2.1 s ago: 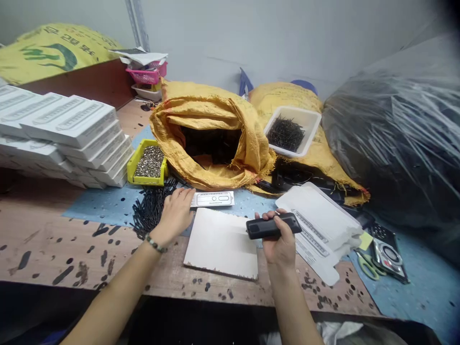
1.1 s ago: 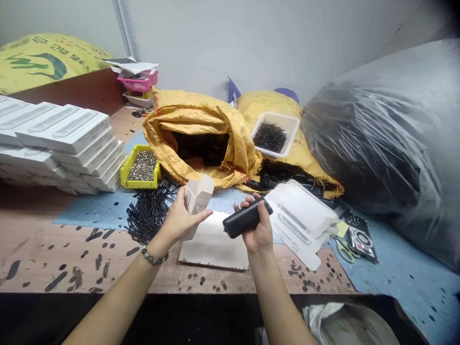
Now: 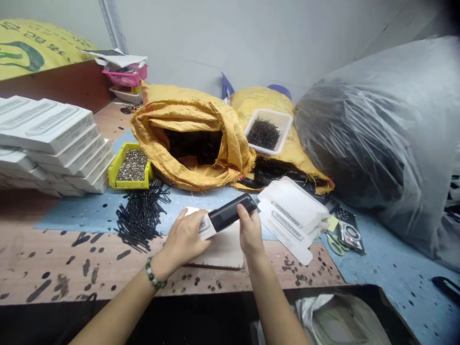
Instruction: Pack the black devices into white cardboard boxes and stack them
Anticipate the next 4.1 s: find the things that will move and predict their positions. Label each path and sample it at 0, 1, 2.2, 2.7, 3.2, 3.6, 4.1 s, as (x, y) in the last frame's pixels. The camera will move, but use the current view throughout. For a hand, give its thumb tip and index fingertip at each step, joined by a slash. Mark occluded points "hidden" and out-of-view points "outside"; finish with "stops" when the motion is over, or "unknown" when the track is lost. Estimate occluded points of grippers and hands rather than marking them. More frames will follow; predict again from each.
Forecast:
white cardboard box: (201, 224) (127, 247) (169, 218) (148, 182) outside outside outside
left hand: (207, 234)/(213, 217) (140, 242)/(143, 224) (177, 223)/(168, 202) (140, 203)/(123, 172) outside (150, 180)/(152, 172) (143, 170)/(146, 171)
right hand: (239, 204)/(242, 196) (176, 194)/(173, 197) (177, 215)/(169, 208) (179, 183)/(184, 161) (246, 195)/(248, 187) (267, 208)/(275, 200) (198, 154)/(200, 143)

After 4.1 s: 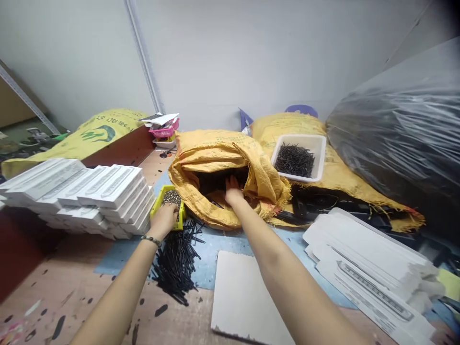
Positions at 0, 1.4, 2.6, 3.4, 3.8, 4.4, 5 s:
white cardboard box: (367, 278) (367, 278) (367, 278) (367, 278) (357, 265) (380, 324) (238, 312)
black oblong device: hidden (261, 268) (257, 277) (244, 257) stops
left hand: (176, 212)/(179, 213) (224, 278)/(220, 275) (231, 280)/(229, 283) (225, 276)/(224, 265) (250, 294)/(249, 284) (298, 340)/(294, 321) (256, 331)/(260, 293)
right hand: (225, 191)/(226, 180) (252, 271)/(256, 252) (261, 265)/(270, 265) (279, 272)/(283, 244) (351, 292)/(367, 277) (371, 317)/(379, 314) (262, 317)/(250, 288)

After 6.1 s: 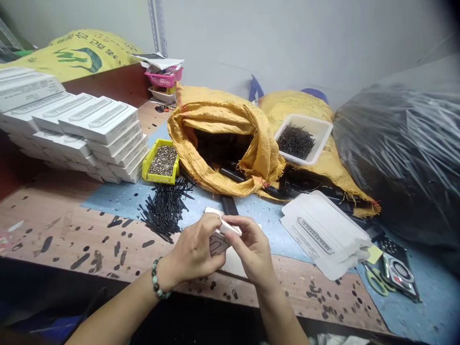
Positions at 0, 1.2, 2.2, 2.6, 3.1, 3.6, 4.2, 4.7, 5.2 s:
white cardboard box: (219, 240) (185, 222) (164, 200) (172, 213) (197, 218) (230, 229) (252, 230) (232, 209) (17, 77)
black oblong device: (229, 206) (220, 202) hidden hidden hidden hidden hidden hidden hidden
left hand: (219, 244)/(226, 223) (173, 227)/(180, 212) (165, 213)/(163, 198) (165, 221)/(177, 199) (199, 238)/(194, 197) (232, 234)/(229, 217) (249, 234)/(253, 213) (226, 228)/(225, 198) (57, 96)/(31, 86)
right hand: (230, 233)/(226, 221) (231, 193)/(235, 195) (196, 189)/(195, 195) (194, 203)/(196, 212) (211, 197)/(211, 181) (243, 216)/(230, 211) (257, 222)/(255, 219) (245, 208)/(247, 194) (278, 209)/(277, 202)

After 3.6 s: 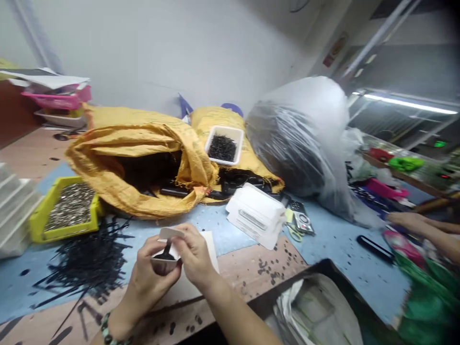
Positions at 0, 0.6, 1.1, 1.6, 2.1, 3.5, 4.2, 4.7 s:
white cardboard box: (165, 257) (190, 245) (170, 233) outside outside stops
black oblong device: hidden hidden hidden hidden hidden (186, 249) (185, 246) (177, 255)
left hand: (174, 259)/(164, 244) (193, 249)/(186, 229) (168, 255)/(156, 226) outside (98, 201)/(93, 200) (125, 273)/(134, 274) (144, 278)/(144, 275) (141, 272)/(141, 274)
right hand: (174, 237)/(162, 238) (193, 236)/(191, 234) (183, 225)/(183, 211) (215, 212)/(214, 206) (178, 196)/(176, 190) (175, 252)/(178, 239) (186, 240)/(186, 231) (179, 244)/(185, 241)

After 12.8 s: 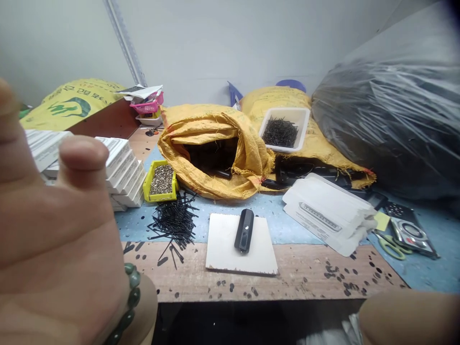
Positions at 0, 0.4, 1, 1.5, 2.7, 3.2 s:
white cardboard box: (325, 213) (322, 210) (227, 225) (223, 281) (238, 217) (192, 243)
black oblong device: (244, 231) (244, 231) (244, 231) (244, 231) (244, 231) (241, 217)

